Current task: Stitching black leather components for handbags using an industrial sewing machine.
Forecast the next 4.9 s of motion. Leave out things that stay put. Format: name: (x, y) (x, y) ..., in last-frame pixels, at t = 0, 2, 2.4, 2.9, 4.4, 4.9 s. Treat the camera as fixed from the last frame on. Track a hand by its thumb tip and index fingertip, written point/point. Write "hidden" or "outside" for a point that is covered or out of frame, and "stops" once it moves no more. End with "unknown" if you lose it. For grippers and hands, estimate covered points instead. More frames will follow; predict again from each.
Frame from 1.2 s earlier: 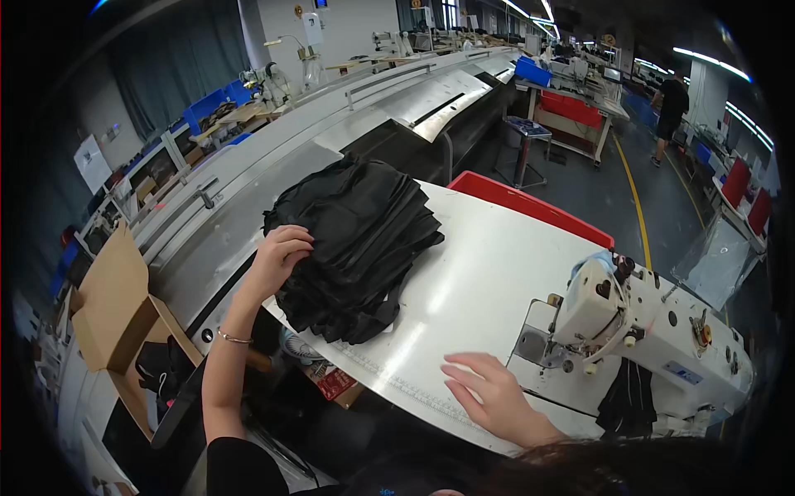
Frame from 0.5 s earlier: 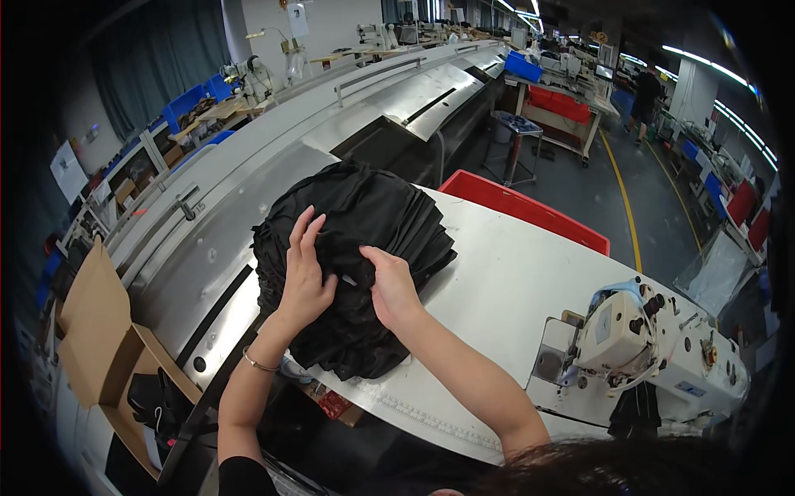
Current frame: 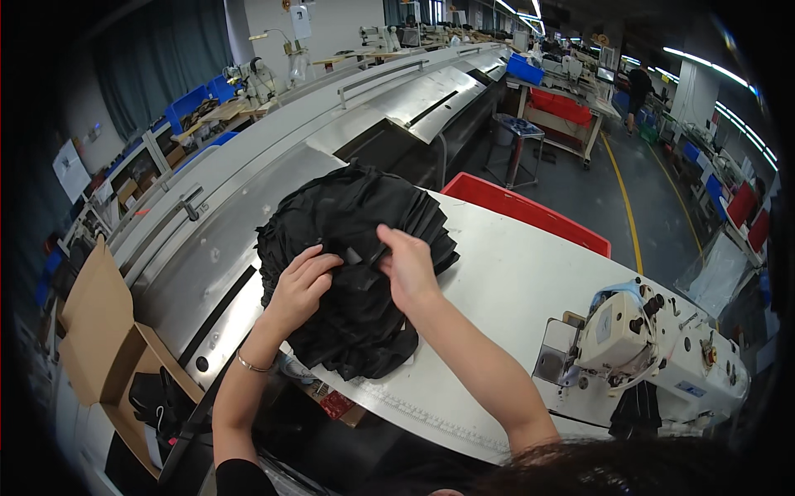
black fabric pouch with white label: (342, 236) (502, 380) (498, 394) (466, 370) (505, 387) (528, 375)
left hand: (329, 278)/(329, 276) (464, 370)/(474, 364) (506, 392)/(509, 384) (526, 352)/(535, 346) (507, 323)/(510, 311) (600, 406)/(616, 400)
right hand: (387, 221)/(379, 233) (470, 438)/(471, 412) (431, 477)/(432, 457) (490, 425)/(486, 404) (638, 381)/(640, 371) (641, 362)/(644, 350)

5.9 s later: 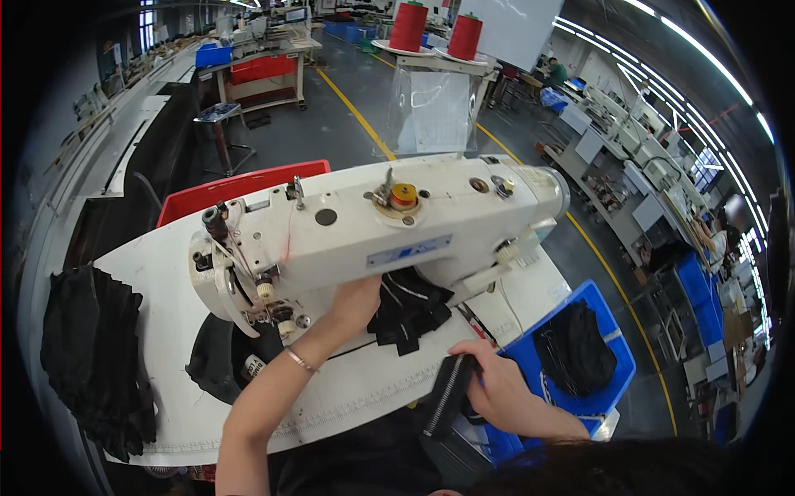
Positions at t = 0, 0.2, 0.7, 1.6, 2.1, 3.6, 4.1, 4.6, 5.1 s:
black fabric pouch with white label: (230, 357) (230, 357) (230, 357) (230, 357) (230, 357) (186, 347) (186, 346) (190, 346) (199, 353)
black zipper: (447, 394) (383, 414) (291, 440) (314, 472) (326, 422) (307, 409) (308, 411) (306, 408) (300, 400)
left hand: (381, 285)/(386, 271) (364, 374)/(385, 383) (288, 446)/(274, 421) (190, 478)/(192, 472) (282, 413)/(288, 387) (263, 385)/(277, 374) (262, 384)/(275, 371) (264, 382)/(275, 370) (273, 384)/(279, 363)
right hand: (462, 378)/(457, 352) (400, 405)/(399, 384) (309, 451)/(299, 437) (428, 421)/(429, 405) (331, 430)/(319, 420) (314, 380)/(307, 367) (317, 377)/(307, 366) (310, 379)/(292, 364) (306, 374)/(290, 365)

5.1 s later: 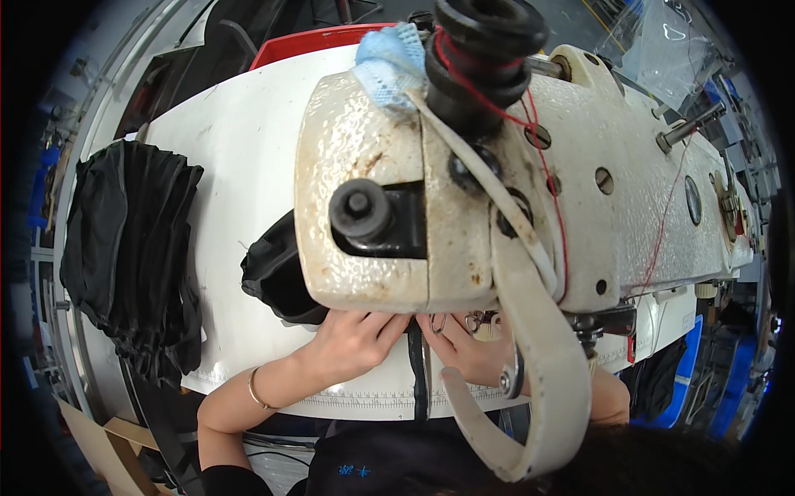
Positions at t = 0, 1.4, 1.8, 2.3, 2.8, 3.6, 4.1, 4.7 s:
black fabric pouch with white label: (280, 270) (308, 246) (298, 283) (297, 320) (291, 322) (345, 317) (341, 321) (355, 325)
black zipper: (419, 366) (418, 352) (417, 369) (417, 369) (417, 370) (422, 362) (422, 349) (421, 348)
left hand: (383, 328)/(403, 305) (356, 318)/(363, 299) (387, 338)/(404, 311) (383, 343)/(399, 324) (387, 341)/(402, 322) (392, 433)/(392, 423) (341, 406)/(356, 388) (380, 427)/(396, 411)
right hand: (436, 329)/(419, 314) (455, 323)/(434, 310) (434, 332)/(429, 319) (443, 351)/(445, 341) (428, 355)/(431, 343) (426, 423)/(410, 401) (439, 431)/(430, 413) (442, 432)/(434, 414)

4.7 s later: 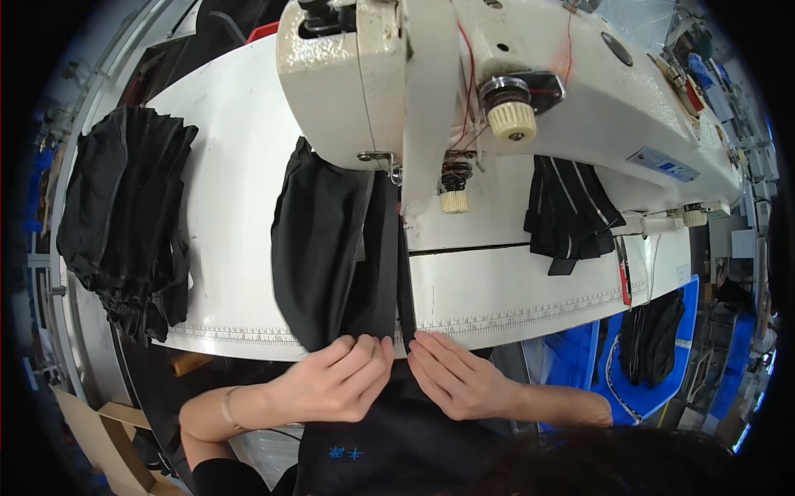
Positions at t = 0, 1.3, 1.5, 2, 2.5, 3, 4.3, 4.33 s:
black fabric pouch with white label: (335, 254) (342, 256) (340, 256) (386, 272) (389, 268) (392, 263) (258, 250) (259, 249)
black zipper: (405, 285) (406, 288) (404, 269) (434, 303) (438, 298) (443, 293) (386, 299) (387, 297)
left hand: (363, 365)/(378, 344) (379, 356)/(394, 334) (378, 333)/(394, 307) (367, 240)/(389, 216) (350, 264)/(371, 240) (351, 267)/(377, 234) (330, 278)/(322, 239) (335, 281)/(322, 241)
right hand: (432, 379)/(422, 356) (424, 383)/(415, 361) (426, 362)/(416, 338) (430, 283)/(423, 266) (426, 270)/(422, 258) (438, 261)/(430, 252) (366, 230)/(368, 229) (367, 229)/(368, 228)

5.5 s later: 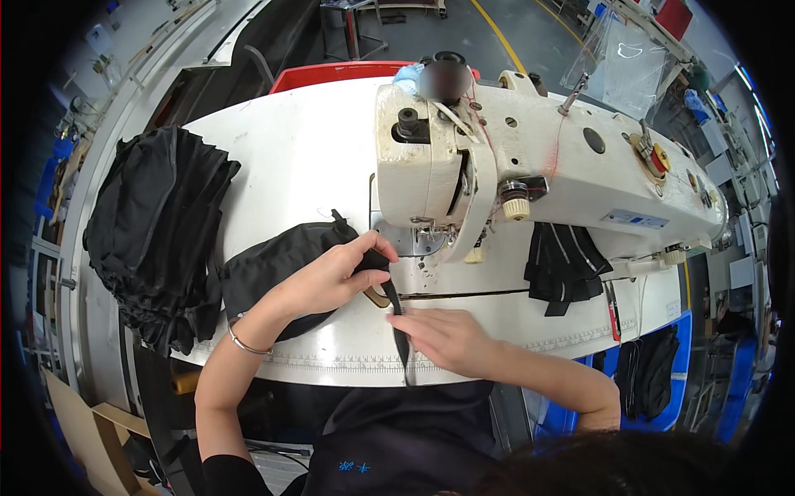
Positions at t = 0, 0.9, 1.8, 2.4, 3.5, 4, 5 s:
black fabric pouch with white label: (296, 270) (295, 223) (326, 241) (325, 256) (317, 251) (323, 245) (280, 270)
black zipper: (399, 325) (412, 331) (421, 350) (419, 343) (420, 309) (420, 306) (413, 344)
left hand: (385, 277)/(389, 262) (397, 210)/(403, 184) (280, 287)/(317, 264) (363, 277)/(357, 261) (354, 284)/(370, 253) (379, 260)/(386, 233) (376, 291)/(395, 263)
right hand: (412, 337)/(396, 317) (450, 277)/(424, 268) (371, 287)/(369, 250) (372, 274)/(364, 265) (388, 319)/(383, 302) (423, 391)/(402, 353) (431, 320)/(435, 311)

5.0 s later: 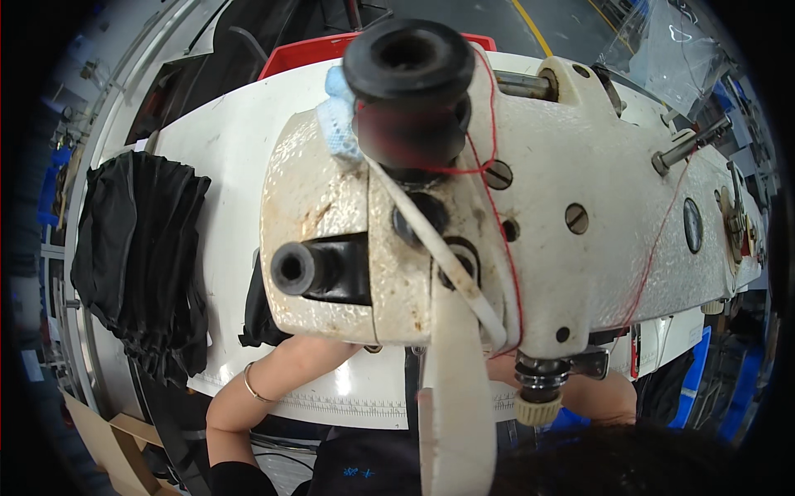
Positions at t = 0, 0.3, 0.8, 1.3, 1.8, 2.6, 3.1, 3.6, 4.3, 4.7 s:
black fabric pouch with white label: (258, 310) (260, 327) (260, 331) (260, 331) (275, 327) (269, 303) (276, 314) (271, 302) (285, 276) (287, 267)
black zipper: (411, 378) hidden hidden hidden (410, 376) (415, 374) (413, 375) (411, 375) (396, 366) (394, 356)
left hand: (370, 324)/(389, 296) (382, 333)/(396, 302) (353, 326)/(371, 305) (359, 319)/(375, 305) (378, 336)/(397, 313) (377, 336)/(396, 313) (380, 325)/(397, 307) (380, 321)/(401, 306) (379, 317)/(399, 298) (373, 311)/(396, 290)
right hand: (433, 351)/(438, 340) (434, 350)/(437, 339) (431, 348)/(438, 339) (431, 347)/(437, 338) (424, 344)/(420, 331) (427, 350)/(419, 333) (429, 349)/(419, 326) (440, 344)/(425, 323) (455, 330)/(440, 316) (464, 310)/(456, 302)

